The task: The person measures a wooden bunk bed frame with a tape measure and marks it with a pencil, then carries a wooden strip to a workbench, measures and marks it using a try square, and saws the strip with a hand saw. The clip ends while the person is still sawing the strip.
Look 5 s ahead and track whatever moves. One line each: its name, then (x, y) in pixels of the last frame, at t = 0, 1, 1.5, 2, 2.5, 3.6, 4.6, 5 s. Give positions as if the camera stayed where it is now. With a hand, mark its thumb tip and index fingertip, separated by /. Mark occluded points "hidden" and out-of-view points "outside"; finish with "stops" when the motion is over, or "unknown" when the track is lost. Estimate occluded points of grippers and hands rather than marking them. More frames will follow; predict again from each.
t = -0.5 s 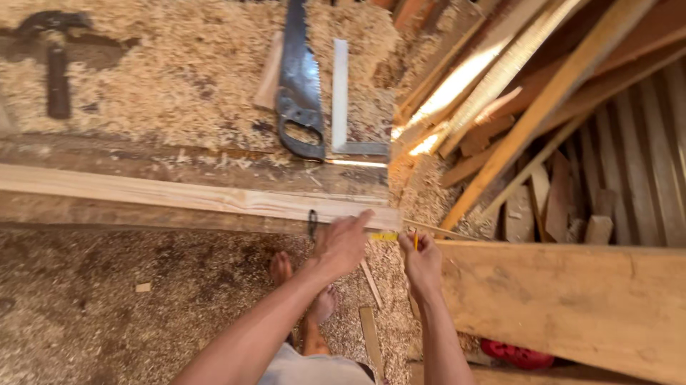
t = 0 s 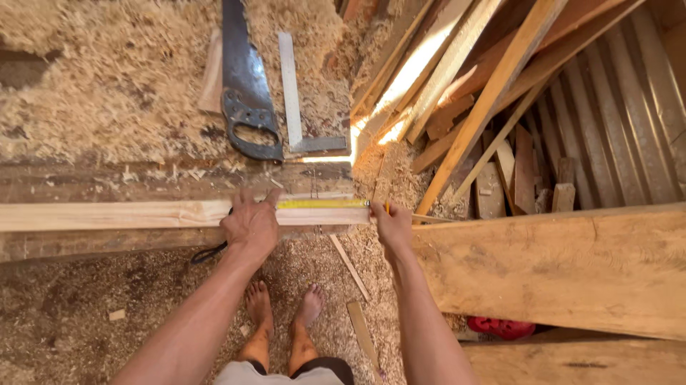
black and yellow tape measure: (263, 206) (244, 205) (245, 207) (242, 208) (245, 208) (153, 171) stops
orange pencil: (387, 209) (337, 196) (318, 217) (318, 217) (316, 214) hidden (306, 269) (311, 238)
metal try square: (293, 107) (293, 107) (293, 107) (293, 107) (293, 107) (317, 116) (285, 244) (282, 243)
left hand: (269, 212)/(277, 183) (260, 214)/(261, 197) (257, 225)/(259, 197) (259, 211)/(261, 198) (256, 214)/(259, 197) (226, 179)/(214, 152) (284, 206)/(281, 190) (282, 207)/(279, 190)
right hand: (372, 202)/(368, 210) (335, 203)/(334, 192) (311, 211)/(311, 209) (306, 212)/(311, 218) (302, 212)/(307, 216) (330, 182)/(333, 168) (331, 252)/(319, 250) (313, 238)/(308, 229)

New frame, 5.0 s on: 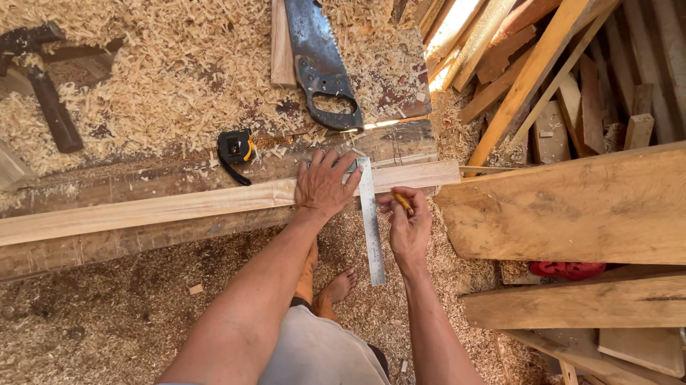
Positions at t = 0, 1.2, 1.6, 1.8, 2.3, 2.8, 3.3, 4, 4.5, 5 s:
orange pencil: (402, 201) (390, 206) (394, 222) (410, 164) (285, 84) (285, 94) stops
metal try square: (369, 209) (369, 209) (370, 208) (358, 164) (230, 63) (224, 61) stops
hand saw with black handle: (318, 53) (318, 53) (318, 53) (318, 53) (318, 53) (327, 39) (481, 58) (474, 177) (469, 160) (481, 176)
long pale wooden strip: (223, 201) (223, 201) (223, 201) (223, 201) (223, 201) (223, 211) (244, 188) (293, 180) (297, 188) (307, 189)
left hand: (358, 173)/(350, 155) (361, 172)/(353, 153) (362, 173)/(356, 158) (332, 141)/(320, 138) (275, 120)/(270, 114) (360, 213)/(351, 179) (405, 186)/(398, 151) (438, 164)/(430, 150) (438, 171)/(426, 160) (439, 174)/(429, 159)
right hand: (398, 200)/(391, 193) (378, 187)/(379, 190) (387, 205)/(388, 207) (404, 161)/(402, 158) (299, 96)/(304, 89) (359, 133)/(356, 111) (500, 137)/(509, 149) (498, 238)/(499, 224) (493, 225)/(491, 216) (508, 224)/(502, 210)

